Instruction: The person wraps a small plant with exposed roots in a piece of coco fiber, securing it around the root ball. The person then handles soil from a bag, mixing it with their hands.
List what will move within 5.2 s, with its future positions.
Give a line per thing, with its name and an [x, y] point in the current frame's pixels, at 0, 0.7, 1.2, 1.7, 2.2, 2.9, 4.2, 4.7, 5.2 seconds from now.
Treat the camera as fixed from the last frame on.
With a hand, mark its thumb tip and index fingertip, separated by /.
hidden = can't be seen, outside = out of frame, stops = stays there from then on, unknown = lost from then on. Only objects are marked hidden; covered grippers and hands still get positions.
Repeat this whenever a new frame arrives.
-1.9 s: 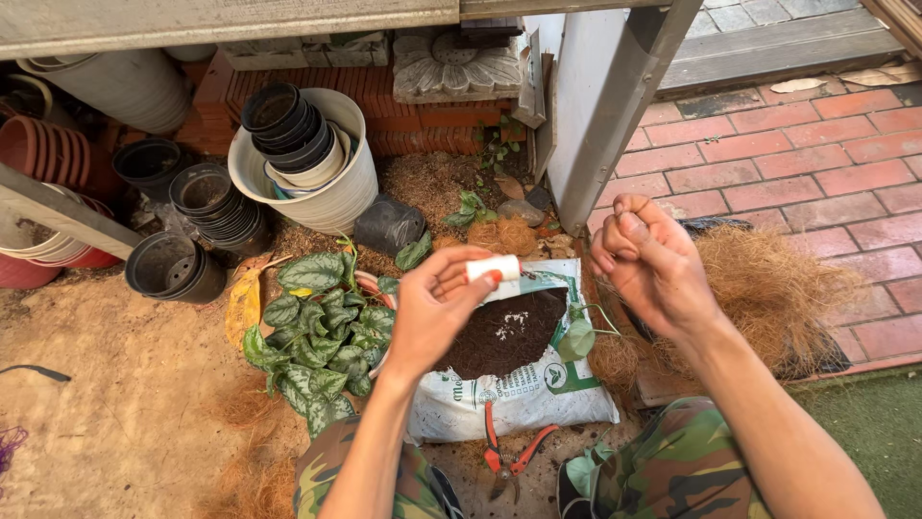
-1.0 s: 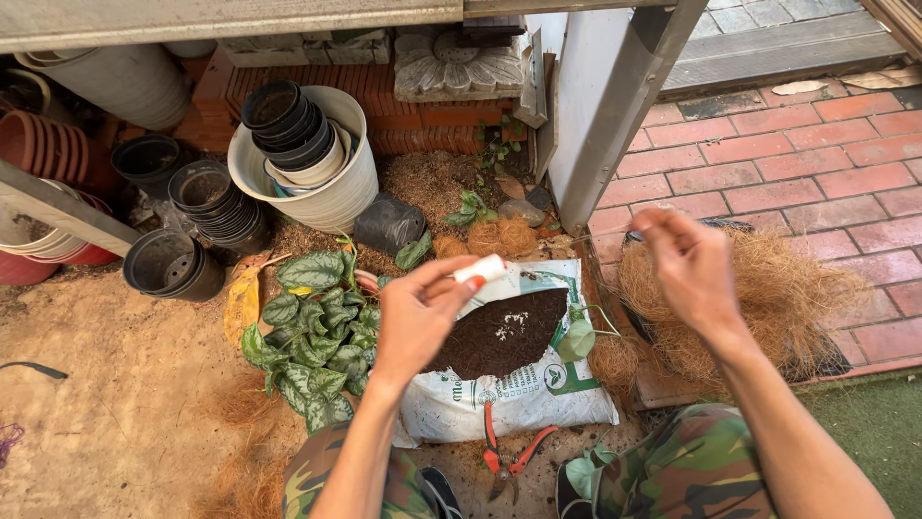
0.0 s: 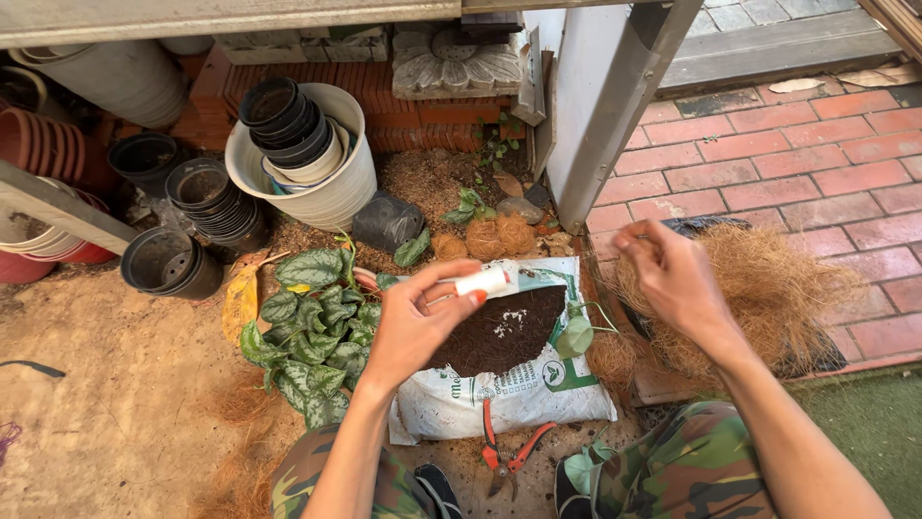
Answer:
white thread spool: [481, 283] [504, 318] [554, 278] [658, 219] [539, 309] [436, 270] [495, 305] [452, 284] [504, 310]
left hand: [476, 301]/[477, 267] [509, 323]/[506, 281] [515, 324]/[528, 331] [411, 279]/[426, 293] [533, 341]/[527, 271] [440, 286]/[431, 254] [485, 320]/[483, 290] [445, 306]/[439, 272] [492, 327]/[491, 293]
right hand: [627, 245]/[621, 247] [512, 340]/[497, 273] [555, 294]/[552, 261] [651, 234]/[662, 206] [545, 330]/[543, 275] [635, 236]/[621, 241] [555, 317]/[564, 221] [659, 218]/[653, 227] [538, 338]/[522, 283]

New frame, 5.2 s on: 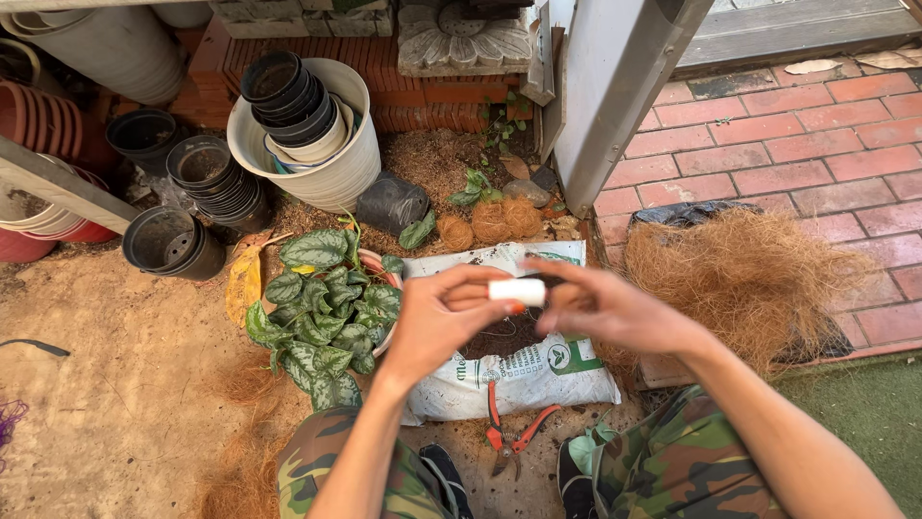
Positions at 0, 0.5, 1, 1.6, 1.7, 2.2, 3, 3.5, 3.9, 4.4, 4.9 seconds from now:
white thread spool: [517, 293] [473, 279] [502, 295] [514, 293] [500, 279] [518, 331] [508, 296] [510, 323] [548, 353] [561, 412] [573, 419]
left hand: [506, 310]/[503, 276] [467, 298]/[463, 263] [490, 307]/[487, 280] [503, 303]/[511, 263] [497, 289]/[507, 256] [520, 347]/[527, 320] [502, 300]/[507, 275] [525, 338]/[525, 313] [537, 356]/[540, 344] [564, 418]/[561, 401] [553, 316]/[547, 259]
right hand: [551, 322]/[534, 266] [664, 210]/[687, 172] [582, 275]/[569, 271] [534, 339]/[523, 284] [523, 359]/[507, 341] [566, 282]/[584, 273] [576, 326]/[569, 375] [530, 327]/[567, 331] [562, 282]/[576, 296] [577, 299]/[548, 256] [586, 308]/[552, 283]

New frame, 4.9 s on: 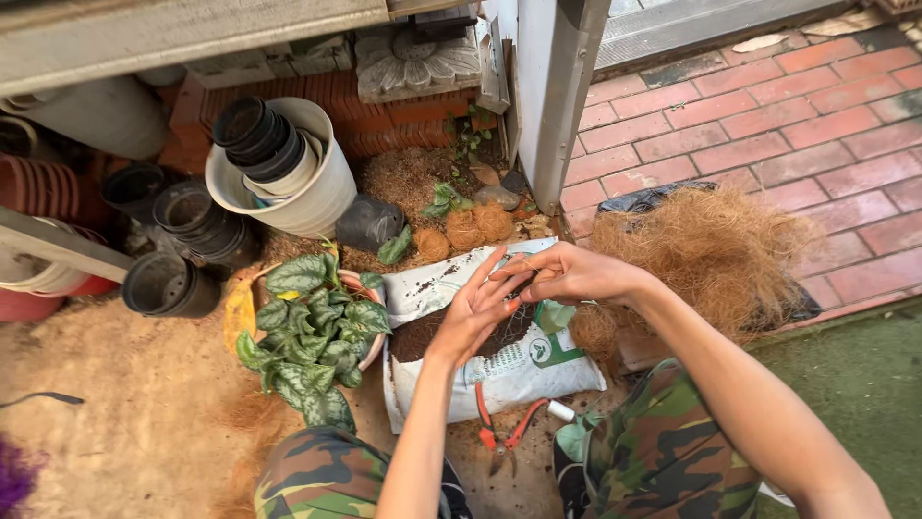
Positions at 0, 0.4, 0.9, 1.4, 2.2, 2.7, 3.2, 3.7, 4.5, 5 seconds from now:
small plant with coco fiber root ball: [592, 329] [592, 329] [592, 329] [592, 329] [592, 329] [597, 313] [526, 278] [428, 292] [419, 284] [425, 297]
left hand: [508, 310]/[501, 257] [483, 288]/[491, 283] [488, 305]/[493, 296] [488, 289]/[483, 277] [603, 360]/[563, 297] [606, 341]/[577, 302] [527, 317]/[517, 251] [470, 323]/[451, 255] [468, 313]/[441, 249] [455, 301]/[442, 255]
right hand: [529, 297]/[499, 278] [522, 290]/[506, 284] [522, 295]/[512, 244] [507, 294]/[501, 285] [576, 272]/[571, 268] [578, 266]/[571, 264] [533, 266]/[526, 266] [514, 271]/[506, 273] [469, 302]/[462, 293] [474, 300]/[464, 290]

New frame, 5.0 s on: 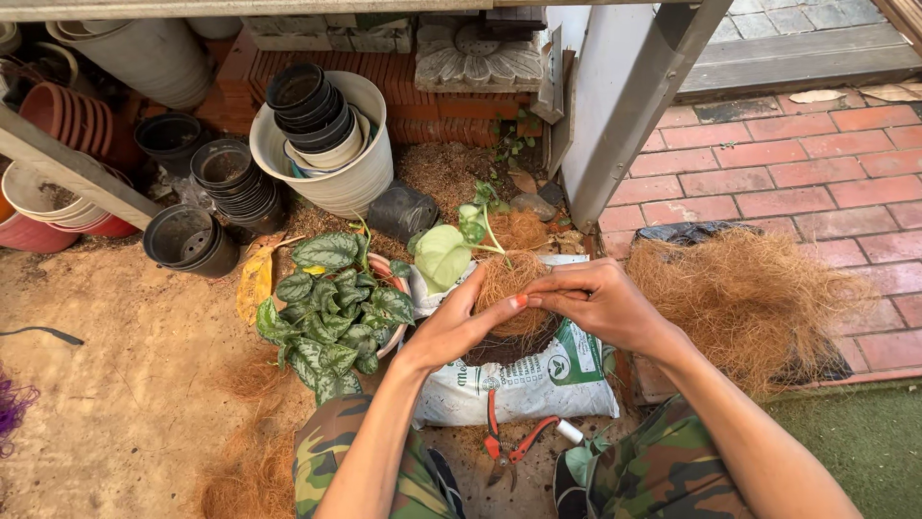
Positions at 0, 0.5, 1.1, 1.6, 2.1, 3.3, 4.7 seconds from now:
small plant with coco fiber root ball: [510, 293] [507, 298] [515, 309] [498, 265] [521, 271] [479, 244] [531, 316]
left hand: [521, 302]/[502, 253] [514, 309]/[516, 267] [501, 337]/[517, 259] [480, 267]/[476, 228] [529, 282]/[496, 229] [483, 245]/[451, 220] [530, 341]/[530, 266]
right hand: [537, 303]/[527, 291] [544, 316]/[544, 282] [547, 271]/[545, 256] [531, 290]/[517, 263] [539, 285]/[538, 255] [508, 307]/[512, 301] [543, 275]/[541, 261]

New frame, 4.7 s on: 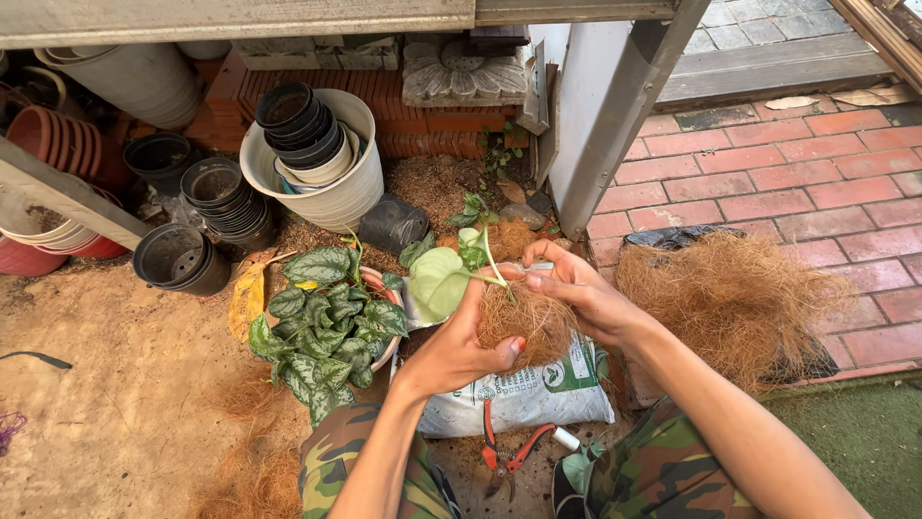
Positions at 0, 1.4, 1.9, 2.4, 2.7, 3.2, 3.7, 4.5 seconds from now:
small plant with coco fiber root ball: [521, 320] [438, 253] [454, 260] [525, 320] [531, 332] [508, 298] [462, 264] [507, 317]
left hand: [521, 344]/[519, 272] [414, 255]/[428, 239] [462, 268]/[437, 239] [523, 340]/[528, 291] [528, 350]/[535, 295] [488, 298]/[493, 259] [465, 266]/[443, 237] [515, 375]/[513, 258]
right hand: [532, 280]/[530, 267] [519, 317]/[504, 310] [513, 323]/[508, 313] [557, 282]/[551, 272] [558, 278]/[550, 269] [536, 266]/[528, 256] [508, 301]/[505, 301] [546, 303]/[542, 316]

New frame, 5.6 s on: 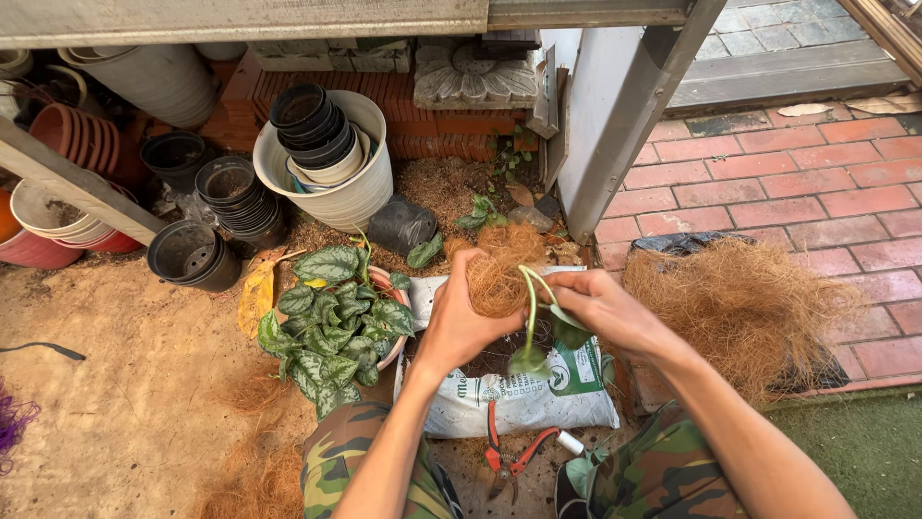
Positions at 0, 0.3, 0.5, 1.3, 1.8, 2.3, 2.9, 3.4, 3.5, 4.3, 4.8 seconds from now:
small plant with coco fiber root ball: [500, 281] [504, 277] [517, 286] [507, 289] [503, 283] [506, 275] [512, 288] [490, 261] [498, 267] [514, 289] [501, 283]
left hand: [525, 317]/[487, 256] [511, 290]/[470, 252] [540, 313]/[487, 261] [532, 331]/[516, 259] [532, 318]/[505, 258] [516, 305]/[477, 245] [500, 296]/[510, 272] [479, 276]/[483, 254] [504, 292]/[483, 253] [522, 311]/[476, 253] [519, 306]/[515, 286]
right hand: [547, 295]/[533, 308] [508, 297]/[507, 292] [522, 299]/[525, 300] [539, 305]/[537, 273] [557, 301]/[551, 306] [524, 321]/[532, 333] [538, 303]/[527, 274] [544, 292]/[527, 285] [547, 295]/[533, 298] [531, 297]/[543, 316] [540, 294]/[536, 293]

